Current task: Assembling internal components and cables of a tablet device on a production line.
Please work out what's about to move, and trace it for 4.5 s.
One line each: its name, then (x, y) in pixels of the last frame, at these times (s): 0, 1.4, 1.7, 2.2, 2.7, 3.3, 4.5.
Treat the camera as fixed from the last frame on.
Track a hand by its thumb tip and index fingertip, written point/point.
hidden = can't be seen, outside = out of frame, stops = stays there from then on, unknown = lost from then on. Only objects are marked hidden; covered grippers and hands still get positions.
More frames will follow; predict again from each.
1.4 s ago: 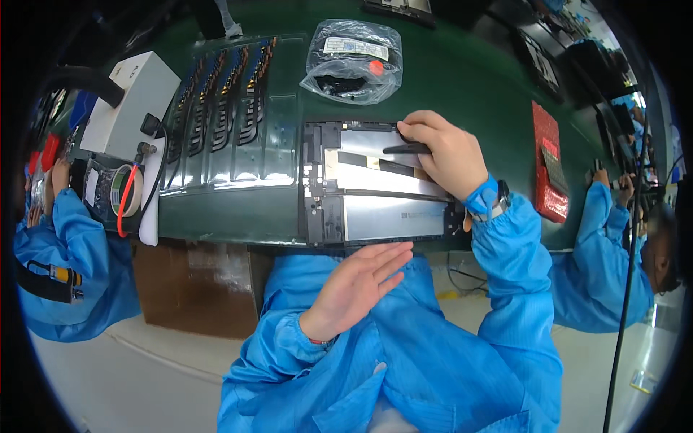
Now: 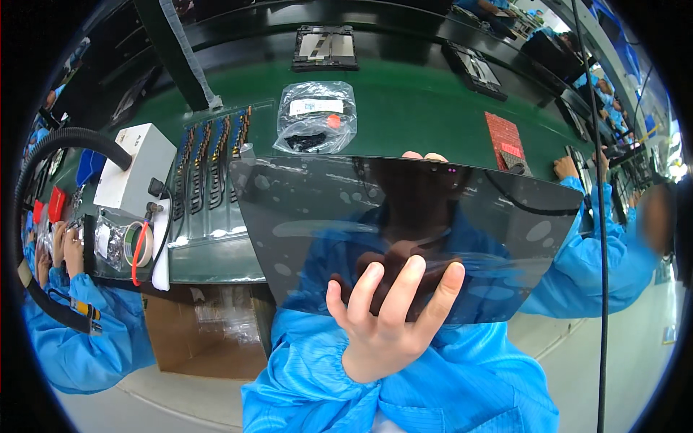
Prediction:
tablet screen assembly: (403, 236) (362, 227) (360, 229) (358, 229) (360, 229) stops
black tweezers: hidden (388, 184) (378, 194) (394, 187) (382, 176) (395, 168) (379, 161)
left hand: (416, 287)/(452, 266) (361, 213)/(362, 185) (364, 213)/(359, 185) (312, 258)/(317, 221) (325, 244)/(327, 214) (364, 191)/(359, 184) (340, 192)/(342, 182)
right hand: (447, 171)/(441, 129) (389, 174)/(366, 172) (378, 181)/(365, 177) (393, 173)/(368, 171) (375, 177)/(363, 166) (380, 179)/(375, 170) (369, 171)/(368, 163)

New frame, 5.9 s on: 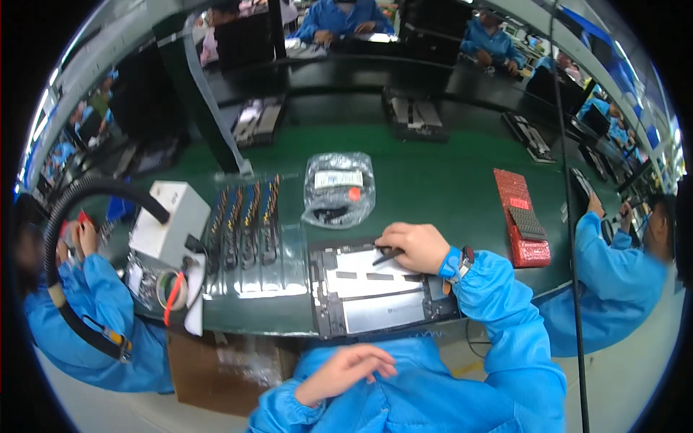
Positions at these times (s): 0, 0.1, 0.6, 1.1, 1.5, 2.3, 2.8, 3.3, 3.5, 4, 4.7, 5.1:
tablet screen assembly: (379, 290) (383, 294) (380, 318) (362, 375) (424, 339) (379, 320) (330, 335) outside (307, 338) (346, 295) (339, 291) (364, 270)
black flat tray: (379, 288) (379, 288) (379, 288) (379, 288) (379, 288) (379, 288) (379, 288) (379, 288) (379, 288) (379, 288) (362, 294) (377, 279)
black tweezers: (388, 257) (388, 257) (386, 265) (424, 241) hidden hidden hidden (436, 204) (394, 226) (392, 252) (393, 270) (423, 263)
left hand: (375, 358)/(389, 357) (379, 355)/(395, 353) (372, 331)/(383, 321) (404, 322)/(387, 281) (404, 342)/(418, 310) (390, 358)/(424, 345) (402, 347)/(421, 326) (423, 296)/(416, 268) (410, 297)/(411, 280) (395, 314)/(404, 300) (332, 346)/(315, 318) (343, 337)/(330, 314)
right hand: (396, 253)/(380, 244) (394, 252)/(377, 243) (396, 262)/(383, 248) (405, 228)/(388, 198) (421, 257)/(415, 230) (482, 299)/(481, 277) (463, 240)/(458, 215) (421, 199)/(400, 174) (409, 224)/(389, 210) (405, 252)/(386, 239) (406, 266)/(387, 249) (433, 258)/(416, 236)

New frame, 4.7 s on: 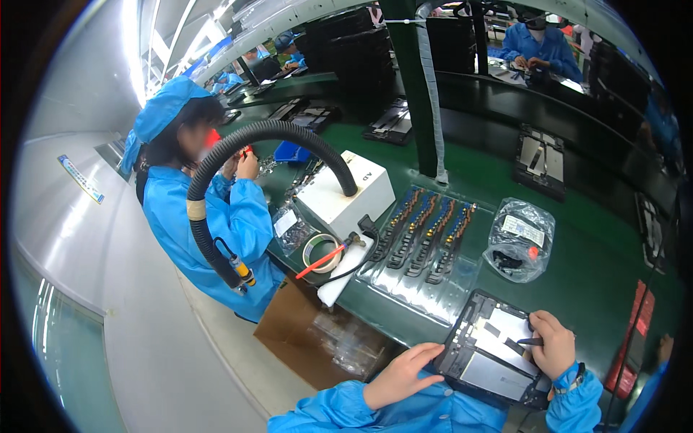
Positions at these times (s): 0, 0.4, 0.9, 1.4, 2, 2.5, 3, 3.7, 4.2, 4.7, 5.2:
tablet screen assembly: (500, 349) (526, 339) (590, 316) (599, 270) (579, 203) (552, 194) stops
black flat tray: (498, 351) (522, 345) (580, 319) (592, 272) (579, 207) (551, 198) stops
black tweezers: (531, 342) (555, 349) (571, 361) (587, 308) (596, 229) (584, 224) (574, 249) stops
small clear zip bag of cables with white label: (289, 226) (289, 226) (289, 226) (289, 226) (289, 226) (289, 226) (291, 218) (290, 214) (362, 308) (463, 318) (468, 347)
bunch of short black cables: hidden hidden hidden hidden hidden hidden hidden hidden hidden (499, 281) (520, 305)
left hand: (439, 376)/(442, 346) (452, 374)/(457, 349) (506, 362)/(515, 328) (526, 281)/(522, 261) (520, 298)/(509, 279) (436, 320)/(433, 304) (299, 217)/(281, 226) (288, 221)/(289, 212) (360, 322)/(338, 278) (450, 336)/(437, 280) (448, 364)/(471, 300)
right hand: (537, 340)/(533, 318) (560, 346)/(561, 320) (565, 362)/(577, 343) (588, 315)/(597, 289) (599, 236)/(601, 215) (583, 232)/(590, 225) (578, 256)/(582, 239) (581, 257)/(586, 241) (580, 257)/(583, 241) (521, 269)/(499, 253) (503, 323)/(491, 314)

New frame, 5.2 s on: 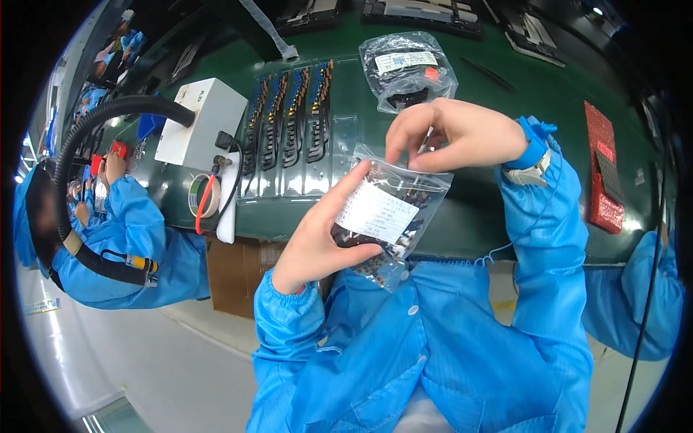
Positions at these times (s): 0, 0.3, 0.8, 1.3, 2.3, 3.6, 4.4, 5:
small clear zip bag of cables with white label: (388, 216) (387, 210) (384, 197) (416, 183) (422, 201) (419, 201) (415, 202) (408, 205)
bunch of short black cables: (430, 141) (432, 170) (422, 162) (436, 129) (460, 148) (469, 144) (463, 140) (464, 138)
left hand: (376, 247)/(361, 159) (382, 235)/(372, 148) (385, 207)/(369, 126) (409, 204)/(384, 126) (423, 186)/(413, 176) (434, 172)/(426, 170) (426, 171)/(417, 167) (418, 171)/(410, 168)
right hand: (415, 171)/(394, 165) (419, 203)/(408, 194) (411, 188)/(410, 184) (449, 134)/(447, 126) (489, 123)/(484, 125) (472, 116)/(471, 116) (486, 109)/(483, 106) (486, 104)/(482, 103)

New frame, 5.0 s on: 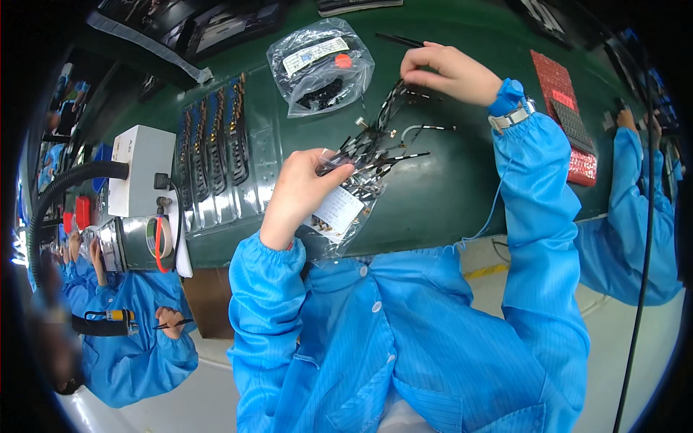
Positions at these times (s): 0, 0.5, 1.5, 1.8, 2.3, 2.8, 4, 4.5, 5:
small clear zip bag of cables with white label: (340, 207) (333, 207) (343, 146) (346, 145) (346, 161) (307, 160) (135, 227) stops
bunch of short black cables: (390, 121) (392, 111) (382, 96) (398, 100) (402, 95) (391, 116) (400, 92) (401, 92) (388, 106)
left hand: (346, 168)/(340, 166) (340, 170)/(337, 166) (331, 119)/(323, 97) (333, 113)/(329, 95) (334, 123)/(334, 110) (265, 145)/(263, 129) (116, 240)/(117, 235) (167, 256)/(156, 247) (334, 78)/(336, 70)
right hand: (407, 79)/(405, 78) (422, 66)/(423, 59) (401, 53)/(370, 48) (405, 105)/(362, 58) (413, 64)/(393, 62) (421, 138)/(389, 104) (415, 111)/(389, 104) (412, 115)/(393, 108) (368, 91)/(379, 77)

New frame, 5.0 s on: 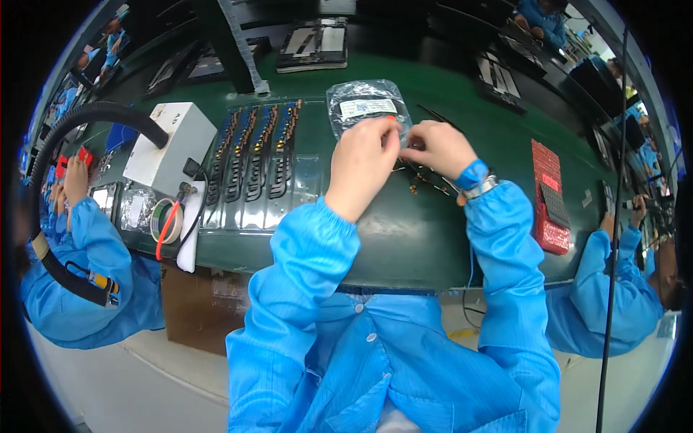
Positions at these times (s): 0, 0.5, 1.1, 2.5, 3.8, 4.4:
black tweezers: (439, 117) (439, 117) (465, 121) (480, 141) (487, 155) (488, 157)
bunch of short black cables: (420, 171) (444, 164) (443, 169) (446, 133) (442, 153) (442, 153)
left hand: (392, 137)/(394, 131) (431, 182)/(435, 161) (452, 187)/(461, 157) (451, 139)/(430, 117) (90, 168)/(84, 174) (98, 159)/(98, 162)
right hand: (404, 154)/(415, 145) (470, 138)/(469, 145) (457, 121)/(460, 116) (486, 153)/(488, 143) (493, 166)/(494, 153) (493, 168)/(493, 154)

